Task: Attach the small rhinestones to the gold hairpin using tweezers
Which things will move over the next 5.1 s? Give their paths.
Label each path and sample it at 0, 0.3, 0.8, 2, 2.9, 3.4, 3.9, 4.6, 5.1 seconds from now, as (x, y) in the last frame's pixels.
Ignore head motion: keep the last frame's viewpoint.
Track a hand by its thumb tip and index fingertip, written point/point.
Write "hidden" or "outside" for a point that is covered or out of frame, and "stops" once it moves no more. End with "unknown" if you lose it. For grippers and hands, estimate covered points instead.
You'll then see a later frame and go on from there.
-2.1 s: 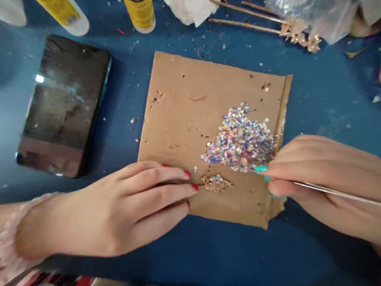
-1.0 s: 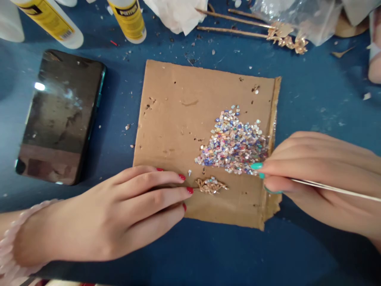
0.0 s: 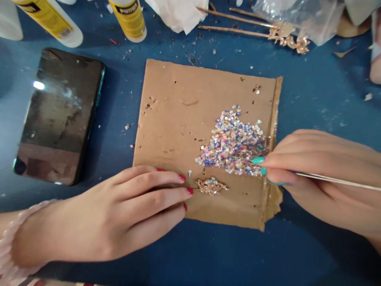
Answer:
metal tweezers: (313, 176) (311, 178) hidden (295, 214) (294, 215) (293, 215) (294, 217) stops

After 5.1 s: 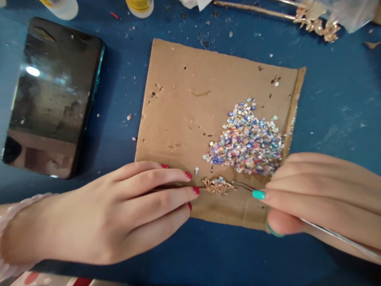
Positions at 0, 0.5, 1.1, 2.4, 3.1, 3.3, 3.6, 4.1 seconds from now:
metal tweezers: (311, 223) (316, 234) (283, 231) (278, 229) (282, 232) (283, 232) (281, 231) (306, 227)
left hand: (165, 218)/(189, 209) (162, 221)/(190, 212) (160, 226)/(188, 213) (161, 226)/(189, 214) (161, 223)/(189, 214) (161, 223)/(189, 215) (161, 222)/(188, 214) (167, 223)/(189, 211)
right hand: (276, 219)/(259, 204) (258, 230)/(264, 215) (238, 230)/(248, 211) (239, 228)/(244, 211) (237, 229)/(243, 212) (241, 226)/(246, 210) (241, 225)/(242, 209) (265, 234)/(258, 215)

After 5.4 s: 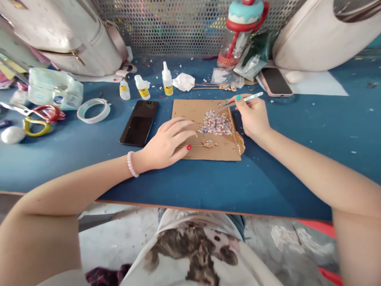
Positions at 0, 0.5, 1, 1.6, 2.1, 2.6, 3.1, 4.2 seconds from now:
metal tweezers: (242, 100) (239, 100) (239, 101) (233, 106) (230, 111) (229, 114) (229, 116) (228, 117)
brown cardboard sheet: (205, 130) (205, 130) (205, 131) (207, 141) (210, 150) (212, 157) stops
left hand: (188, 146)/(195, 134) (189, 147)/(189, 128) (186, 153)/(189, 131) (188, 165)/(191, 141) (190, 175)/(193, 150) (194, 186)/(192, 156) (190, 187)/(188, 163) (176, 154)/(184, 153)
right hand: (235, 95)/(228, 104) (234, 96)/(228, 105) (232, 98)/(226, 105) (227, 102)/(223, 110) (222, 110)/(219, 118) (221, 114)/(219, 121) stops

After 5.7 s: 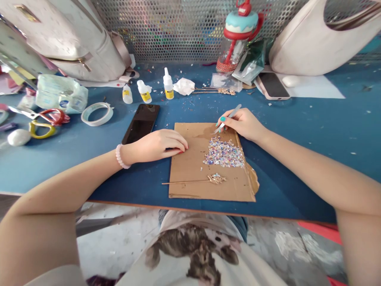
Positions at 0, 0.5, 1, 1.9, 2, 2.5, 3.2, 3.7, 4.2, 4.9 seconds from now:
metal tweezers: (228, 118) (228, 119) (228, 118) (228, 119) (227, 119) (228, 119) (230, 119) (198, 141) stops
right hand: (217, 119)/(217, 127) (217, 119)/(216, 126) (218, 119)/(217, 126) (218, 119)/(217, 127) (218, 119)/(217, 127) (217, 119)/(216, 127) (216, 126)/(216, 124) (191, 146)/(188, 149) stops

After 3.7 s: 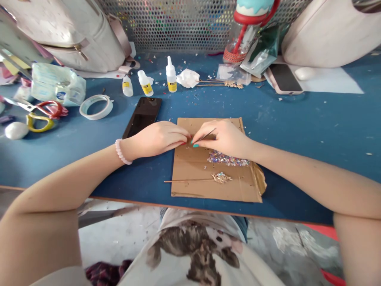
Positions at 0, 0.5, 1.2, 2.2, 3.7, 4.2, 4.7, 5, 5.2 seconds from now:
metal tweezers: (203, 137) (205, 137) (204, 136) (202, 147) (206, 141) (205, 141) (204, 141) (211, 134) (231, 129)
left hand: (184, 143)/(188, 142) (184, 142)/(188, 142) (185, 142)/(189, 142) (186, 143)/(188, 141) (185, 143)/(188, 142) (186, 143)/(188, 143) (186, 142)/(189, 142) (182, 145)/(189, 147) (178, 150)/(189, 154)
right hand: (195, 143)/(192, 146) (196, 144)/(192, 146) (195, 143)/(193, 148) (194, 145)/(193, 152) (196, 143)/(194, 147) (195, 142)/(193, 147) (195, 141)/(194, 148) (201, 137)/(198, 143) (217, 135)/(213, 137)

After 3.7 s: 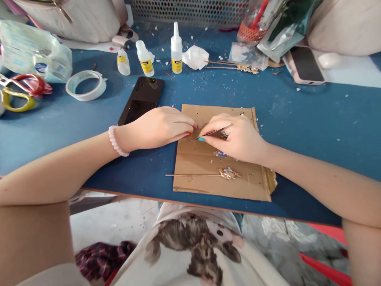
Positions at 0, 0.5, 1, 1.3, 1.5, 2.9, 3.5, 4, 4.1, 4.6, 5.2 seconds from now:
metal tweezers: (214, 132) (213, 132) (212, 132) (222, 124) (245, 120) (264, 140) (265, 146) stops
left hand: (191, 133)/(192, 132) (191, 133)/(192, 133) (191, 133)/(193, 133) (187, 135)/(193, 138) (182, 141)/(193, 146) (194, 138)/(192, 143) (192, 138)/(190, 141) (191, 137)/(190, 141) (191, 137)/(190, 141) (191, 136)/(188, 141) (189, 135)/(186, 141)
right hand: (203, 134)/(199, 139) (202, 133)/(198, 139) (202, 131)/(199, 140) (209, 128)/(205, 134) (228, 125)/(222, 128) (242, 142)/(240, 146) (243, 145)/(241, 149) (242, 143)/(241, 149) (241, 144)/(242, 149) (243, 143)/(243, 148) (242, 144)/(240, 149)

